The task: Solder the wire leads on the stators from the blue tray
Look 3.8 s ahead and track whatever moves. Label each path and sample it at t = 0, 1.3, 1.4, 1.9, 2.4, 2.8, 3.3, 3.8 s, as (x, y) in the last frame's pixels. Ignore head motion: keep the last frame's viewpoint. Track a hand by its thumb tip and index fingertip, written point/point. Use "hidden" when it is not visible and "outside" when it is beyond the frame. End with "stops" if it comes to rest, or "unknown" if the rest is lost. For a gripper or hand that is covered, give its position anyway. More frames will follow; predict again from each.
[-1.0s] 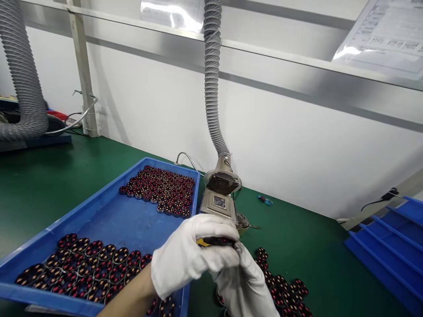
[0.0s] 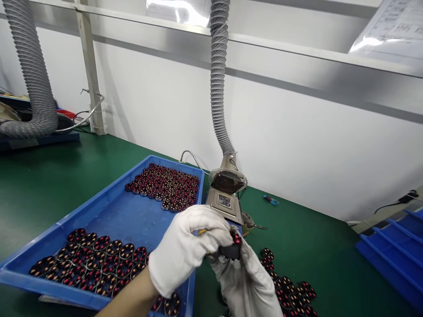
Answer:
round stator with red and copper windings: (231, 245) (232, 247) (235, 245) (237, 241) (239, 249) (232, 248) (223, 251) (225, 249)
left hand: (223, 235)/(231, 241) (206, 236)/(216, 232) (205, 235)/(217, 220) (218, 236)/(229, 213) (224, 241)/(232, 215) (221, 239)/(226, 206) (223, 230)/(228, 215) (212, 210)/(214, 207)
right hand: (243, 244)/(233, 228) (250, 247)/(233, 231) (252, 247)/(234, 233) (225, 245)/(244, 234) (223, 250)/(248, 245) (221, 256)/(237, 250) (214, 256)/(228, 249) (215, 250)/(234, 251)

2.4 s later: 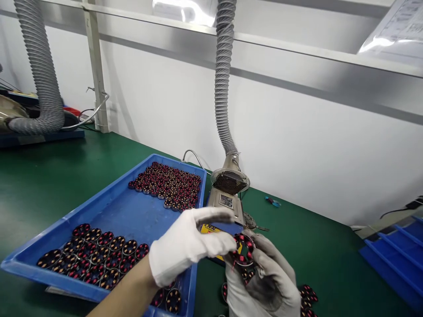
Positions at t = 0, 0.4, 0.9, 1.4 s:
round stator with red and copper windings: (243, 249) (236, 248) (227, 250) (228, 248)
left hand: (228, 241)/(236, 215) (225, 238)/(230, 206) (227, 229)/(232, 215) (216, 209)/(219, 206)
right hand: (226, 250)/(252, 246) (223, 255)/(241, 249) (217, 255)/(231, 249) (218, 250)/(238, 251)

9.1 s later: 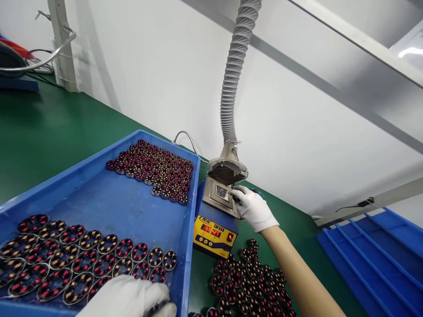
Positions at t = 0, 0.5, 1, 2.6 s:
round stator with red and copper windings: (236, 195) (230, 195) (251, 221) (145, 190)
right hand: (234, 198)/(228, 193) (234, 196)/(225, 193) (257, 211)/(246, 204) (135, 194)/(138, 184)

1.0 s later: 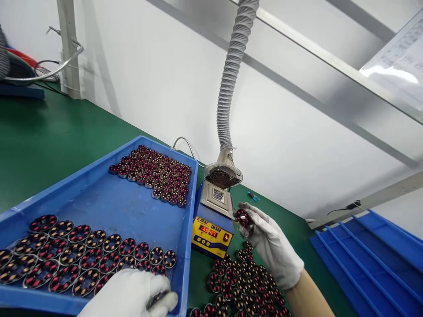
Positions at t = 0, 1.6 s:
round stator with red and copper windings: (243, 218) (147, 192)
left hand: (171, 289)/(160, 316) (166, 284)/(161, 289)
right hand: (248, 209)/(239, 204) (139, 196)/(141, 186)

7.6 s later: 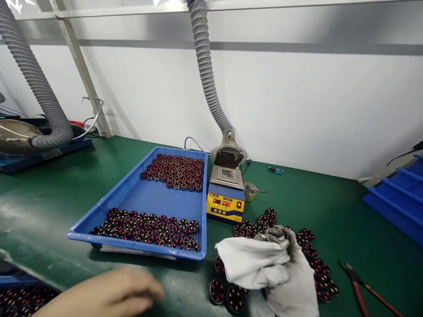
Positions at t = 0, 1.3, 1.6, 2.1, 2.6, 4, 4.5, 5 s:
round stator with red and copper windings: hidden hidden (197, 230) (243, 197) (241, 188) hidden hidden (229, 189)
left hand: (160, 296)/(174, 284) (209, 215)/(213, 206) (208, 233)/(211, 237) (242, 199)/(246, 184) (234, 197)/(243, 182) unknown
right hand: (284, 230)/(281, 231) (184, 279)/(185, 265) (218, 265)/(217, 260) (243, 209)/(245, 190) (234, 191)/(242, 180) unknown

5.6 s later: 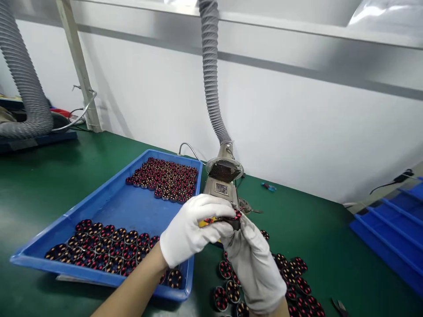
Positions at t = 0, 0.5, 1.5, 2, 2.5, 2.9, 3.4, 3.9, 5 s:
round stator with red and copper windings: (231, 221) (228, 224) (225, 223) (233, 222) (224, 227) (230, 231) (235, 233) (224, 233) (223, 233)
left hand: (232, 223)/(239, 218) (236, 238)/(242, 213) (215, 215)/(225, 208) (224, 231)/(233, 207) (214, 208)/(219, 218) (214, 229)/(230, 233) (219, 228)/(233, 234) (230, 213)/(238, 210) (218, 203)/(219, 192)
right hand: (242, 220)/(237, 207) (240, 223)/(236, 208) (235, 228)/(232, 212) (249, 221)/(242, 213) (237, 223)/(226, 214) (243, 232)/(232, 212) (247, 231)/(233, 214) (218, 230)/(225, 233) (209, 234)/(224, 239)

